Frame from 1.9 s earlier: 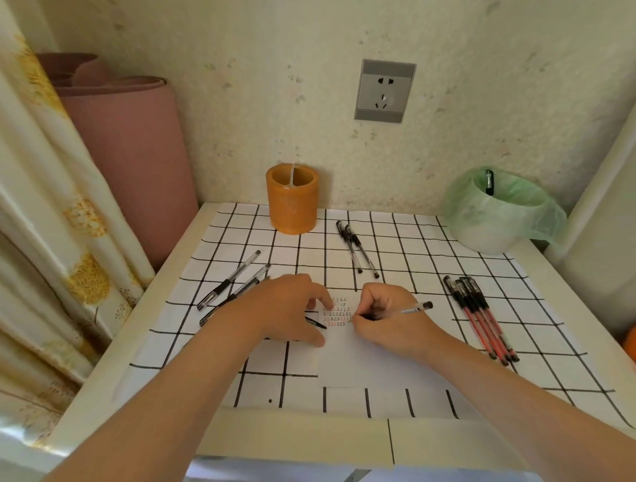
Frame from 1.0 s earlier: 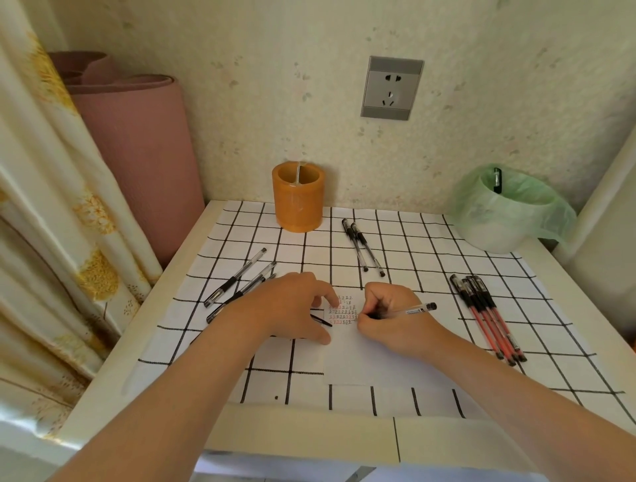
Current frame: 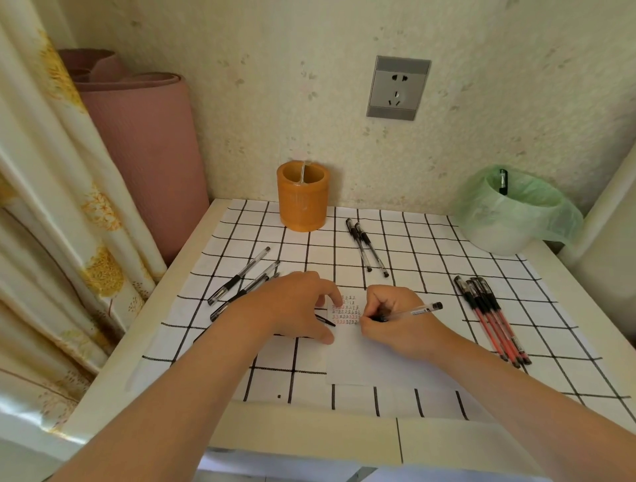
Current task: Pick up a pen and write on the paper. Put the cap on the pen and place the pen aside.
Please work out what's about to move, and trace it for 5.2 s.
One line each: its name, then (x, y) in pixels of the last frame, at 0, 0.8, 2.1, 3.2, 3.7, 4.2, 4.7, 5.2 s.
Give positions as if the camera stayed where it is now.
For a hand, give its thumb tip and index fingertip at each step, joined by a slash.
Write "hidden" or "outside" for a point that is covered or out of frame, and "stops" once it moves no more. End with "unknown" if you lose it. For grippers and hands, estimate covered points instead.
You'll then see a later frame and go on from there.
clear gel pen with black grip: (405, 312) (409, 282) (367, 291) (335, 268) (394, 251) (385, 245) stops
gray retractable pen: hidden hidden hidden hidden (276, 280) (285, 279) (303, 289) (356, 274)
clear pen cap with black clip: (325, 320) (321, 318) (339, 293) hidden hidden hidden hidden hidden
left hand: (335, 337)/(344, 302) (324, 326)/(332, 304) (338, 287)/(341, 297) (303, 243)/(303, 244) (264, 281)/(259, 279) (269, 279)/(267, 280) (308, 255)/(308, 263) (327, 264)/(330, 263)
right hand: (364, 322)/(370, 321) (379, 281)/(365, 268) (353, 292)/(338, 291) (357, 283)/(344, 272) (406, 260)/(402, 253) (395, 266)/(390, 258) (350, 294)/(332, 278) (359, 268)/(339, 262)

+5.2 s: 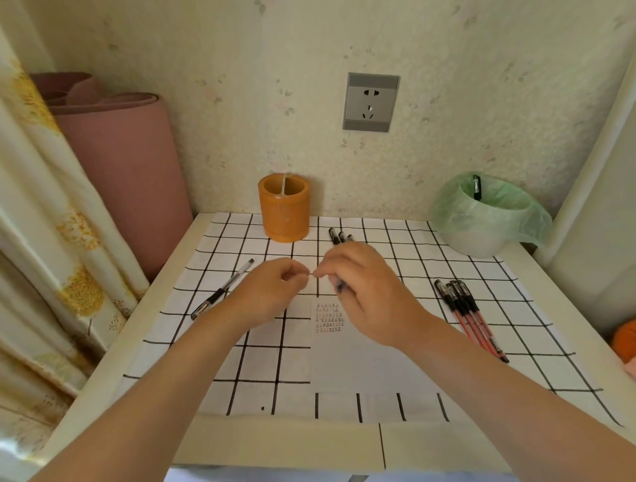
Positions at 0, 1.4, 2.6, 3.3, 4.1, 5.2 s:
gray retractable pen: (336, 282) (384, 304) (385, 318) (384, 319) (387, 294) (315, 255)
left hand: (309, 273)/(312, 272) (337, 342)/(335, 292) (338, 342)/(334, 296) (338, 342)/(334, 295) (337, 331)/(334, 293) (238, 296)/(238, 279)
right hand: (338, 277)/(318, 272) (350, 316)/(353, 316) (350, 328)/(361, 327) (349, 329)/(359, 327) (349, 296)/(344, 291) (320, 270)/(314, 258)

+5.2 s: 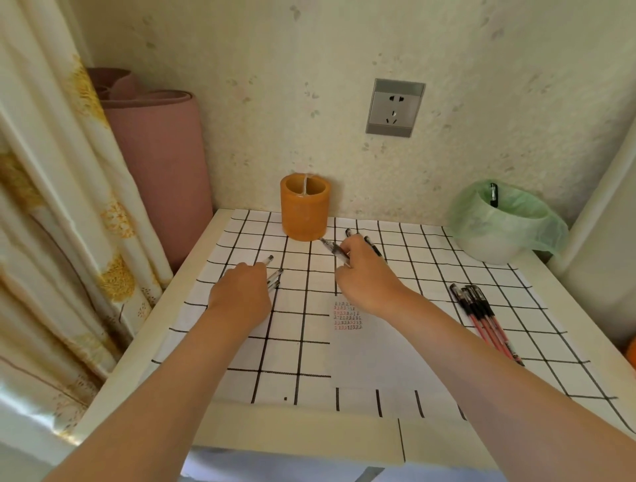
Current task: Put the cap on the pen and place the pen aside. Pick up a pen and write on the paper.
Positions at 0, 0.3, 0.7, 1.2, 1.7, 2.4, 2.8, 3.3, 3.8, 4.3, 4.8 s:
gray retractable pen: (339, 253) (349, 241) (337, 253) (341, 259) stops
clear gel pen with black grip: (273, 277) (273, 277) (273, 277) (259, 294) (258, 302) (329, 291) (362, 289) (382, 296) (368, 300) (384, 302) (390, 304)
clear pen cap with black clip: hidden hidden hidden hidden hidden hidden hidden (346, 293) (338, 301) (325, 318) (324, 311)
left hand: (260, 290)/(259, 274) (251, 288)/(253, 285) (242, 293)/(247, 290) (248, 304)/(246, 290) (254, 308)/(248, 302) (317, 292)/(305, 302) (336, 286)/(335, 290) (355, 295)/(353, 292) (331, 299)/(329, 295) (318, 309)/(324, 303) (337, 334)/(335, 300)
right hand: (341, 268)/(336, 256) (363, 262)/(354, 250) (343, 262)/(347, 252) (278, 296)/(265, 289) (265, 298)/(264, 297) (342, 285)/(335, 289) (345, 289)/(344, 290) (361, 292)/(365, 299) (367, 293)/(354, 283) (352, 296)/(341, 293) (353, 312)/(356, 313)

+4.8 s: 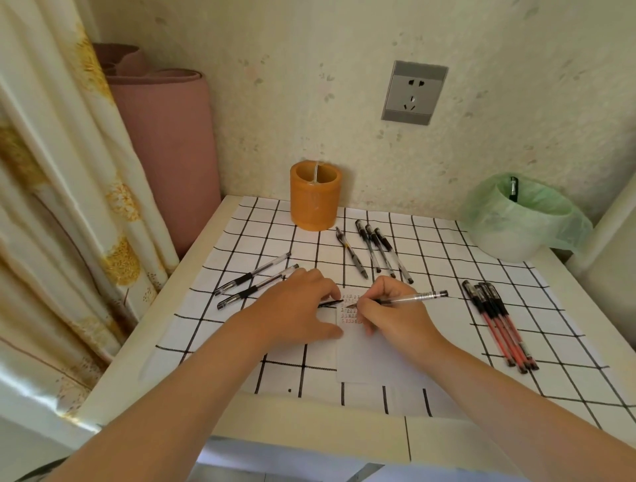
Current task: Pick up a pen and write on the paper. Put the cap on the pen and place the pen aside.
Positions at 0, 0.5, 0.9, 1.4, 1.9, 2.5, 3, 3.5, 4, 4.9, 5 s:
clear gel pen with black grip: (399, 299) (389, 317) (388, 319) (388, 320) (388, 319) (388, 320) (386, 284) (372, 271) (374, 288) (371, 301) (365, 291)
clear pen cap with black clip: (331, 303) (331, 303) (331, 302) (332, 302) (332, 302) (331, 302) (331, 303) (327, 290) (330, 287) hidden hidden
left hand: (344, 328)/(342, 292) (345, 330)/(342, 288) (346, 330)/(343, 288) (344, 330)/(342, 288) (345, 330)/(342, 288) (344, 331)/(342, 289) (323, 305)/(326, 281) (319, 287)/(322, 281) (325, 285)/(329, 279) (358, 299)/(354, 302) (347, 286)/(344, 288)
right hand: (361, 306)/(364, 306) (350, 325)/(359, 325) (349, 325)/(360, 326) (350, 326)/(359, 326) (349, 326)/(358, 326) (351, 329)/(362, 325) (370, 287)/(354, 263) (373, 272)/(370, 256) (367, 288)/(353, 285) (337, 309)/(375, 312) (339, 305)/(353, 298)

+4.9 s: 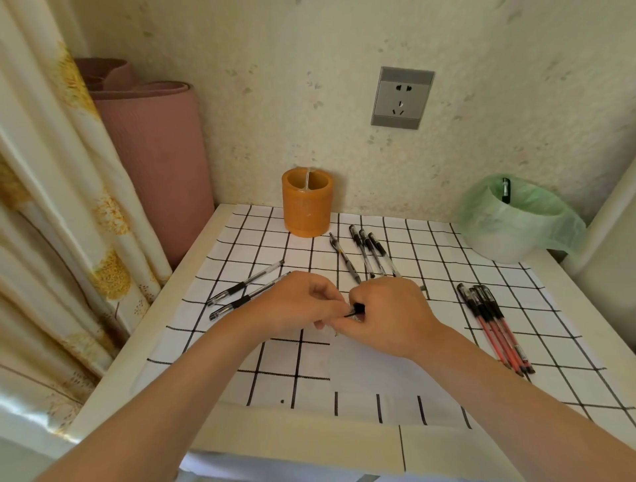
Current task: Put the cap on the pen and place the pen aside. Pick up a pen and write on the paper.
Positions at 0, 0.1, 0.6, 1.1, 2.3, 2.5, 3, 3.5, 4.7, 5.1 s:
clear gel pen with black grip: (363, 308) (357, 298) (315, 270) (338, 254) (350, 253) stops
black gel pen: (248, 296) (248, 296) (248, 296) (245, 294) (337, 293) (348, 295) (360, 298) (375, 320) (383, 327) (379, 327)
clear pen cap with black clip: hidden hidden hidden hidden hidden hidden (321, 292) (323, 322) stops
left hand: (349, 307)/(346, 310) (339, 294)/(336, 296) (289, 245)/(290, 237) (248, 295)/(254, 284) (313, 286)/(315, 289) (323, 291)/(323, 290) (329, 295)/(329, 293) (314, 314)/(319, 311) (333, 324)/(326, 308) (335, 325)/(327, 308)
right hand: (330, 317)/(368, 319) (331, 313)/(345, 305) (343, 291)/(343, 294) (353, 269)/(351, 268) (333, 291)/(322, 277) (327, 289)/(329, 293) (336, 290)/(331, 294) (367, 293)/(338, 289) (350, 330)/(356, 329) (347, 330)/(352, 329)

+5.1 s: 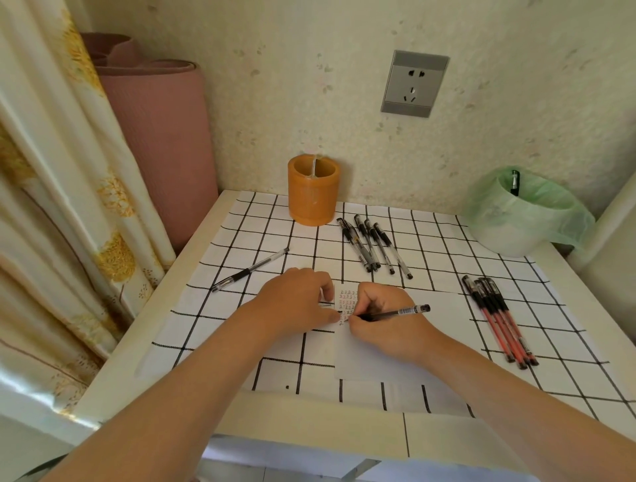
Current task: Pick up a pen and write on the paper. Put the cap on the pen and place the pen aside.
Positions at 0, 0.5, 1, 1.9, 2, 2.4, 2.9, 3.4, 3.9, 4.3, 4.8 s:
black gel pen: (391, 314) (391, 314) (391, 315) (395, 309) (394, 300) (381, 275) (367, 282) (367, 284) (371, 294) (342, 270) (343, 250)
clear pen cap with black clip: (329, 306) (329, 304) (329, 305) (329, 305) (328, 303) (324, 306) (320, 280) (326, 282) hidden hidden hidden
left hand: (340, 314)/(331, 297) (341, 314)/(332, 296) (341, 314)/(332, 296) (341, 315)/(332, 297) (342, 313)/(332, 298) (321, 306)/(323, 298) (321, 283)/(324, 275) (329, 287)/(333, 280) (353, 275)/(357, 290) (313, 244)/(317, 244) (247, 268)/(245, 255)
right hand: (352, 318)/(358, 318) (352, 320)/(360, 319) (353, 323)/(362, 320) (353, 316)/(362, 315) (355, 300)/(357, 297) (376, 268)/(359, 242) (364, 284)/(354, 273) (361, 285)/(347, 279) (338, 299)/(384, 306) (357, 284)/(345, 268) (356, 262)/(354, 254)

